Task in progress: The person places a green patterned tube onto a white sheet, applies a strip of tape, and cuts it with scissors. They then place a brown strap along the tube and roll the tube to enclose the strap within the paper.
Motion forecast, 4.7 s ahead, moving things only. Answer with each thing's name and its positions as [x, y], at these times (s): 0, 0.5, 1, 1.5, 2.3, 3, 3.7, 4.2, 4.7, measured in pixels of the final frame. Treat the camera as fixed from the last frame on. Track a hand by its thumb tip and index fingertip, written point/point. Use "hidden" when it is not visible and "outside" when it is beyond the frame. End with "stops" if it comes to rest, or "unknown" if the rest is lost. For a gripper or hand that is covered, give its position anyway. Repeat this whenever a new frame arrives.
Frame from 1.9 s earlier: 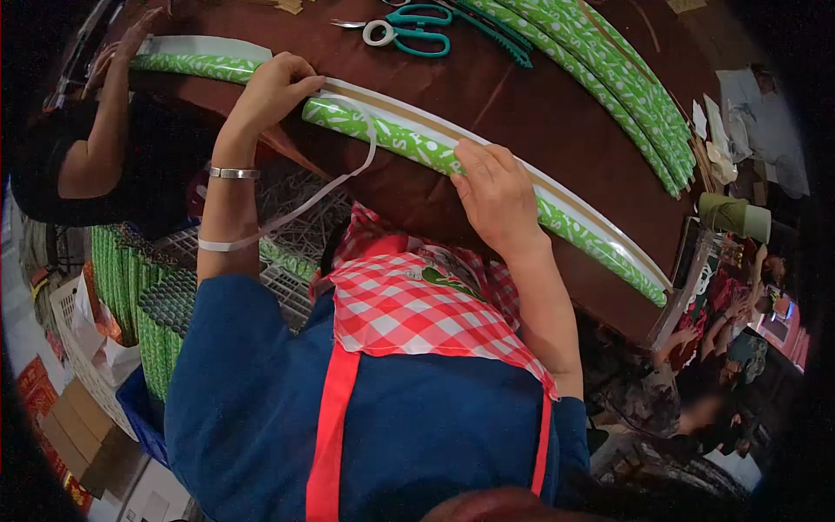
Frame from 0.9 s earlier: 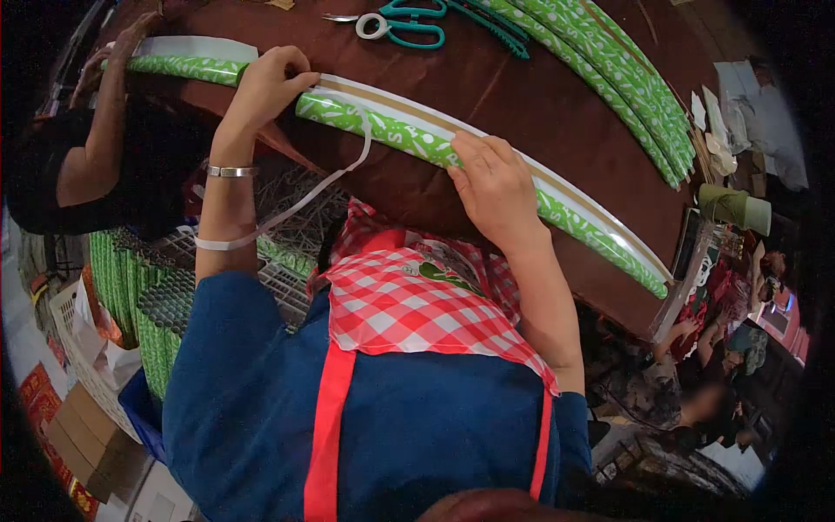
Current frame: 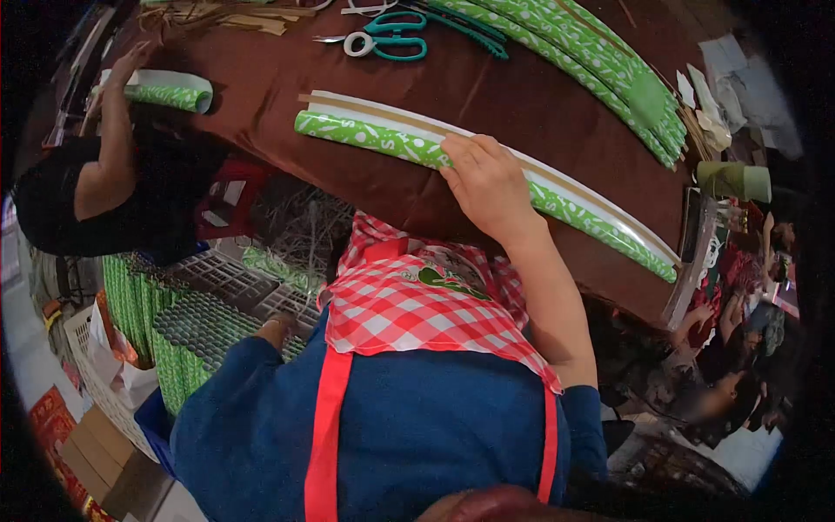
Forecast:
green patterned paper tube: [496, 176] [543, 200] [543, 190] [549, 161] [552, 170] [530, 185] [494, 178] [497, 177] [496, 168]
brown paper strap: [515, 161] [552, 179] [553, 170] [555, 149] [559, 156] [541, 164] [511, 148] [509, 151] [506, 153]
left hand: [312, 310]/[307, 303] [404, 163]/[418, 134] [409, 156]/[427, 133] [360, 84]/[371, 67] [459, 137]/[469, 111] [454, 167]/[469, 138] [419, 163]/[413, 124] [424, 164]/[415, 128] [430, 124]/[416, 112]
right hand: [449, 172]/[449, 145] [442, 177]/[452, 163] [470, 169]/[474, 155] [594, 211]/[606, 199] [589, 211]/[610, 209] [573, 222]/[594, 216] [531, 215]/[556, 193] [619, 229]/[617, 229] [627, 220]/[624, 219]

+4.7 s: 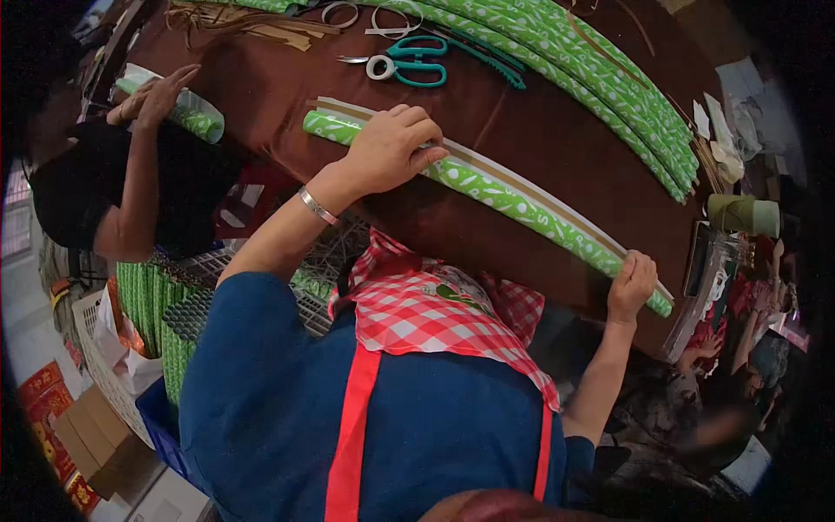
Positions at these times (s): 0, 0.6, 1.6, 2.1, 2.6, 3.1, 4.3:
green patterned paper tube: [506, 200] [506, 188] [569, 207] [572, 198] [576, 215] [568, 205] [565, 208]
left hand: [445, 155]/[432, 142] [452, 135]/[438, 128] [471, 160]/[486, 141] [489, 164]/[501, 138] [501, 189]/[534, 166] [360, 106]/[368, 73] [524, 190]/[548, 179]
right hand: [631, 256]/[629, 254] [638, 241]/[637, 237] [640, 210]/[639, 215] [606, 189]/[618, 201] [541, 209]/[564, 195] [544, 210]/[566, 195] [541, 215]/[573, 189]

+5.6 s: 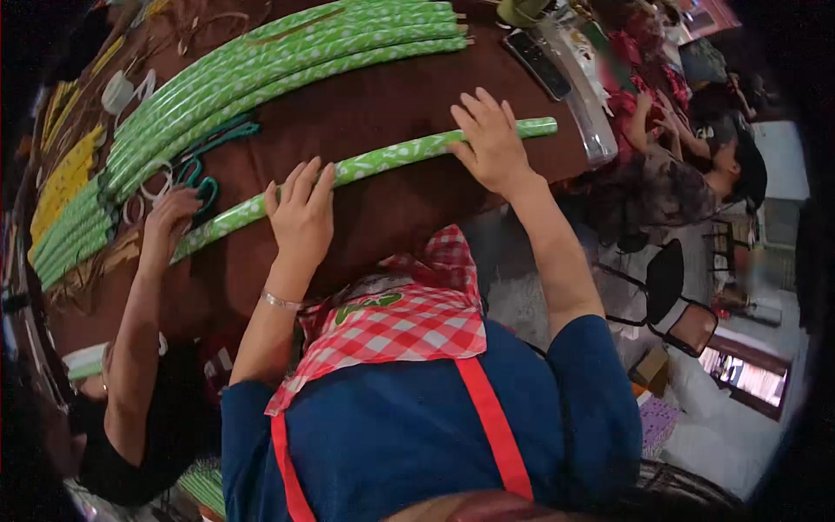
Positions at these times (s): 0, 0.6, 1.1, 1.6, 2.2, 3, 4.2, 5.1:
green patterned paper tube: [365, 164] [318, 181] [314, 181] [309, 184] [275, 14] [227, 56] [258, 37] [258, 37]
green patterned paper tube: hidden hidden hidden hidden hidden hidden [400, 518] [433, 181]
left hand: [325, 190]/[330, 168] [232, 246]/[208, 223] [217, 253]/[185, 238] [193, 265]/[159, 255] [184, 272]/[167, 266] [181, 275]/[169, 273] [382, 492]/[374, 494] [518, 63]/[477, 49]
right hand: [451, 145]/[455, 109] [397, 169]/[388, 140] [326, 207]/[308, 164] [322, 195]/[300, 174] [234, 44]/[217, 25] [200, 94]/[189, 78] [272, 235]/[247, 210] [374, 317]/[352, 300]

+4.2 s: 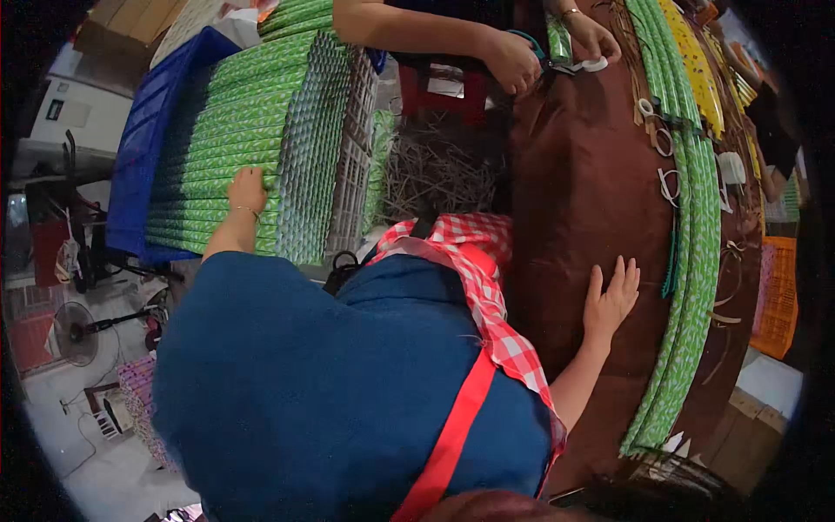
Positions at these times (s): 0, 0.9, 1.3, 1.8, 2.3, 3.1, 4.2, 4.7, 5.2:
green patterned paper tube: [215, 189] [587, 426] [548, 502] [601, 400] [612, 352] [599, 346] [594, 355] [601, 334] [598, 332]
small white tape roll: [594, 64] [594, 64] [594, 64] [594, 64] [594, 64] [594, 64] [594, 64] [594, 64] [660, 145]
left hand: [255, 185]/[257, 175] [610, 491]/[625, 468] [571, 495]/[585, 485] [623, 328]/[639, 342] [612, 309]/[632, 302] [601, 287]/[622, 298] [625, 258]/[629, 250] [625, 263]/[626, 248] [667, 132]/[664, 122]
right hand: [596, 269]/[620, 258] [540, 358]/[552, 339] [545, 478]/[553, 485] [579, 414]/[595, 427] [590, 378]/[606, 390] [578, 380]/[596, 390] [587, 375]/[593, 384] [585, 387]/[590, 393] [584, 389]/[590, 395]

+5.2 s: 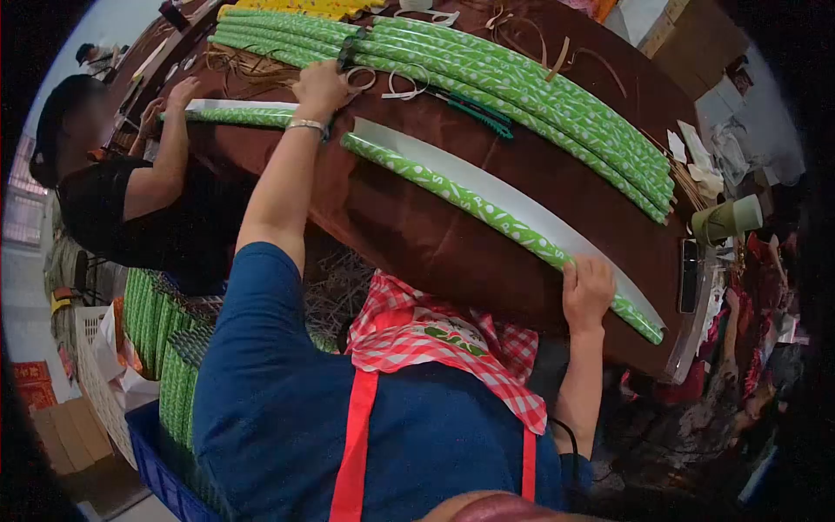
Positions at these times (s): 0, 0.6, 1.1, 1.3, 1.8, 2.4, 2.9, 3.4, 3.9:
green patterned paper tube: [515, 228] [548, 252] [556, 262] [564, 268] [554, 263] [564, 266] [560, 266] [542, 263] [541, 267]
small white tape roll: [387, 85] [447, 76] [659, 310] [659, 293] [650, 289] [645, 289] [646, 289] [646, 279] [644, 276]
left hand: [344, 75]/[336, 74] [431, 84]/[434, 82] [640, 306]/[628, 305] [641, 290]/[631, 289] [634, 292]/[629, 288] [628, 292]/[625, 289] [632, 297]/[626, 289] [633, 283]/[624, 282] [632, 281]/[625, 276]
right hand: [567, 263]/[578, 257] [564, 266]/[576, 267] [561, 269]/[573, 266] [560, 279]/[577, 271] [650, 313]/[652, 310] [649, 300]/[650, 300] [648, 308]/[650, 308] [660, 315]/[658, 315] [664, 317]/[661, 317]

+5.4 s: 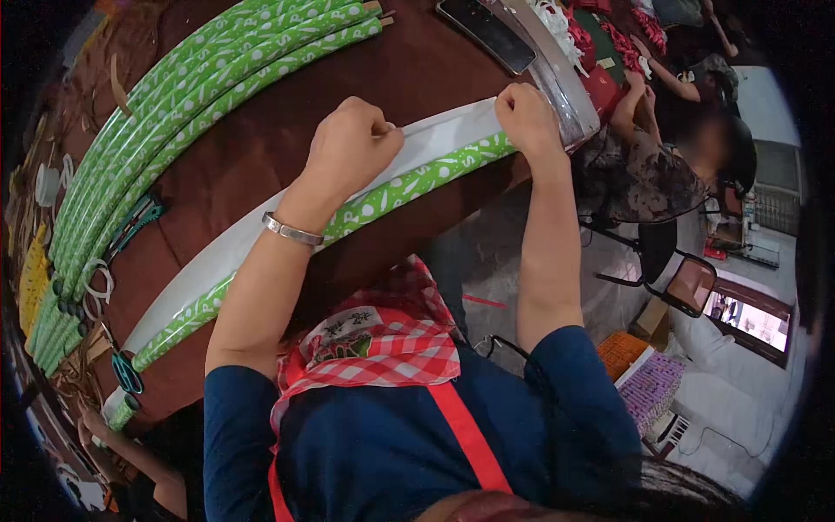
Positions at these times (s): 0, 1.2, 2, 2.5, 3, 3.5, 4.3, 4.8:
green patterned paper tube: [329, 226] [334, 226] [310, 238] [299, 242] [291, 249] [289, 250] [280, 252] [237, 283]
small white tape roll: [389, 132] [389, 132] [229, 224] [156, 289] [161, 291] [165, 290] [169, 282] [172, 277]
left hand: [394, 133]/[379, 130] [388, 137]/[379, 140] [391, 131]/[360, 137] [152, 284]/[166, 285] [166, 277]/[163, 278] [172, 274]/[165, 280] stops
right hand: [501, 99]/[505, 104] [501, 99]/[508, 97] [415, 154]/[419, 139] [416, 151]/[421, 137] [419, 151]/[419, 136] [419, 149]/[419, 136] [405, 160]/[406, 138] [212, 319]/[187, 286]

